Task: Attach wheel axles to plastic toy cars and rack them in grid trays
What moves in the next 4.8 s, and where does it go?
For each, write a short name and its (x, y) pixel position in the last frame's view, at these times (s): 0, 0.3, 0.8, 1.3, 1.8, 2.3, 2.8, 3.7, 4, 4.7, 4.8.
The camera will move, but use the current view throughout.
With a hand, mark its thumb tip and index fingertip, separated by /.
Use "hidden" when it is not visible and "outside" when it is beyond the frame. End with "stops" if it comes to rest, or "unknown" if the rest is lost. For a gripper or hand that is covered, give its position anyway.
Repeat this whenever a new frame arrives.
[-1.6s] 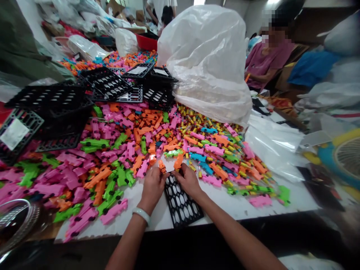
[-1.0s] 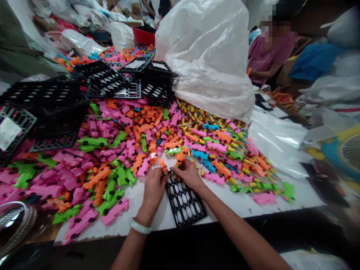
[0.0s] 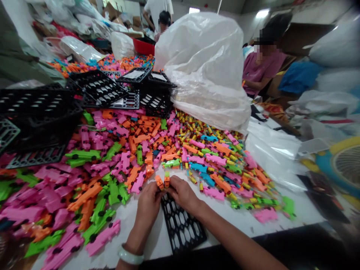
black plastic grid tray: (182, 223) (183, 217) (184, 220) (186, 216) (186, 220) (185, 218) (185, 219) (183, 217) (184, 216) (182, 220) (184, 220)
blue toy car: (197, 167) (197, 167) (197, 167) (187, 167) (175, 180) stops
pink toy car: hidden hidden hidden hidden hidden hidden (187, 171) (178, 175) stops
right hand: (164, 188)/(165, 190) (176, 183)/(175, 180) (176, 184)/(174, 182) (190, 178)/(192, 175) (172, 186)/(173, 186) (185, 164)/(188, 165) (179, 181)/(180, 180) (187, 183)/(185, 179) (232, 174)/(227, 175) (180, 183)/(181, 181) (181, 183)/(181, 182)

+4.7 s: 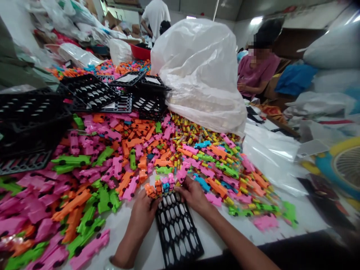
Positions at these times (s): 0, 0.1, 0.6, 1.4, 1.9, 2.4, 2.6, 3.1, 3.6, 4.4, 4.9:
black plastic grid tray: (177, 229) (179, 229) (178, 225) (179, 229) (178, 230) (178, 227) (177, 228) (183, 231) (185, 225) (177, 223) (175, 215)
orange toy car: (150, 191) (151, 189) (151, 195) (150, 197) (149, 194) (148, 196) (142, 206) (145, 214) (144, 216) (142, 213) (137, 219)
orange toy car: (159, 187) (159, 187) (159, 187) (159, 187) (159, 187) (159, 187) (152, 194) (154, 199) (156, 199) (152, 198) hidden
blue toy car: (166, 187) (166, 187) (166, 187) (166, 187) (166, 187) (166, 187) (160, 192) (162, 197) (162, 199) (159, 200) (155, 205)
pink toy car: (172, 181) (172, 181) (172, 181) (172, 181) (172, 181) (172, 181) (165, 185) (167, 188) (168, 189) (164, 186) hidden
pink toy car: (182, 173) (182, 173) (177, 177) (177, 177) (177, 177) (177, 177) (170, 181) (172, 184) (173, 185) (169, 182) hidden
pink toy car: hidden hidden hidden (197, 175) (188, 180) (182, 173) (175, 175) (178, 177) (181, 178) (174, 174) hidden
orange toy car: hidden hidden hidden hidden hidden hidden hidden (172, 230) (157, 232) (154, 232) (152, 236)
left hand: (160, 196)/(161, 192) (160, 196)/(161, 190) (160, 196)/(161, 194) (159, 197)/(161, 192) (160, 197)/(162, 190) (158, 198)/(160, 191) (154, 200)/(155, 191) (155, 209)/(158, 203) (153, 212)/(158, 202) (148, 209)/(153, 195) (153, 220)/(146, 213)
right hand: (176, 188)/(176, 187) (176, 189)/(176, 187) (197, 172)/(194, 171) (186, 188)/(187, 185) (177, 189)/(181, 189) (187, 174)/(187, 173) (195, 167)/(194, 166) (161, 224)/(163, 218) (161, 220)/(162, 217) (166, 216)/(164, 212) (192, 177)/(193, 170)

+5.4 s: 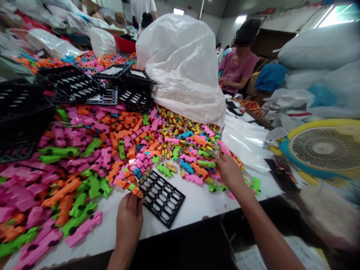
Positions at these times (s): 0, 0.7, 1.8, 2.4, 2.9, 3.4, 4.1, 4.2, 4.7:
black plastic grid tray: (161, 197) (164, 204) (164, 206) (162, 201) (165, 207) (163, 204) (166, 202) stops
green toy car: hidden (162, 176) (147, 190) stops
orange toy car: hidden hidden hidden hidden (159, 174) (151, 180) (149, 184) stops
blue toy car: (187, 167) (187, 167) (187, 167) (187, 167) (187, 167) (187, 167) (187, 167) (187, 167) (178, 167)
left hand: (142, 198)/(142, 197) (146, 202)/(146, 198) (145, 203)/(146, 196) (148, 202)/(144, 198) stops
right hand: (221, 165)/(217, 166) (153, 193)/(159, 188) (146, 199)/(143, 195) (210, 177)/(211, 177) (152, 189)/(152, 189) (154, 193)/(150, 195) (199, 172)/(199, 175) (199, 172)/(200, 175) (185, 176)/(184, 177)

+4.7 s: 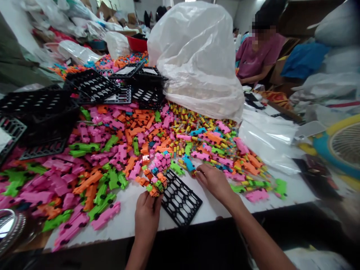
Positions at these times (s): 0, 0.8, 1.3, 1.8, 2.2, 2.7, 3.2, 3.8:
blue toy car: (189, 164) (175, 168) (167, 178) stops
pink toy car: (200, 156) (200, 156) (200, 156) (200, 156) (202, 151) (180, 164) (170, 170) (170, 170)
orange toy car: hidden hidden hidden hidden hidden hidden (213, 136) (198, 158)
right hand: (197, 173)/(196, 174) (170, 180)/(172, 179) (169, 184)/(170, 184) (179, 179)/(177, 174) (210, 160)/(209, 160) (174, 176)/(173, 175) (202, 155)/(198, 152) (188, 166)/(189, 166)

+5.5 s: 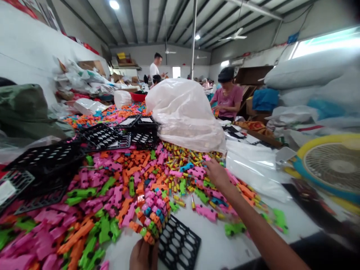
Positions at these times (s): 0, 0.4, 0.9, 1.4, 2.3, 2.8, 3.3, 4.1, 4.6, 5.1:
black plastic grid tray: (176, 242) (178, 247) (176, 251) (179, 246) (176, 245) (177, 248) (179, 249) (177, 241) (178, 240) (177, 248)
blue toy car: (187, 167) (188, 163) (176, 222) (162, 241) stops
pink toy car: hidden hidden hidden hidden (191, 204) (187, 215) (168, 230) stops
left hand: (154, 243)/(154, 237) (158, 242)/(156, 237) (158, 243)/(157, 237) (156, 244)/(157, 240) (166, 262)/(159, 250) (168, 255)/(166, 255) (165, 256)/(165, 249) (166, 254)/(164, 253) stops
right hand: (205, 167)/(202, 166) (194, 175)/(193, 175) (169, 245)/(170, 243) (164, 259)/(164, 256) (194, 223)/(196, 222) (180, 235)/(181, 230) (169, 246)/(165, 239) (197, 211)/(192, 206) (207, 180)/(208, 183) (174, 225)/(175, 226)

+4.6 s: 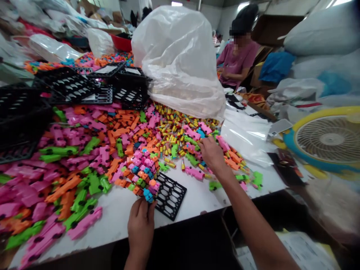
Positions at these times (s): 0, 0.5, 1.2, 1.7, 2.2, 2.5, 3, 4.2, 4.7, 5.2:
pink toy car: hidden (169, 168) (158, 179) (156, 179) (156, 179) (156, 179) (156, 179) hidden hidden hidden
pink toy car: hidden hidden (193, 134) (193, 134) (193, 134) (177, 158) (168, 169) hidden hidden hidden
blue toy car: hidden (201, 134) (201, 134) (201, 134) (201, 134) (201, 134) (201, 134) (201, 137) (174, 164) (167, 172)
left hand: (154, 202)/(151, 202) (153, 203)/(152, 202) (153, 203)/(152, 201) (153, 203)/(150, 199) (153, 201)/(150, 198) (152, 203)/(150, 202) (152, 203)/(151, 202) (167, 164)/(155, 146) (165, 165)/(156, 150) (167, 166)/(156, 149)
right hand: (198, 145)/(198, 148) (161, 183)/(162, 183) (160, 192)/(155, 191) (158, 194)/(154, 195) (203, 142)/(203, 139) (173, 170)/(175, 168) (163, 184)/(164, 182) (208, 144)/(209, 144) (165, 179)/(167, 174) (165, 183)/(164, 184)

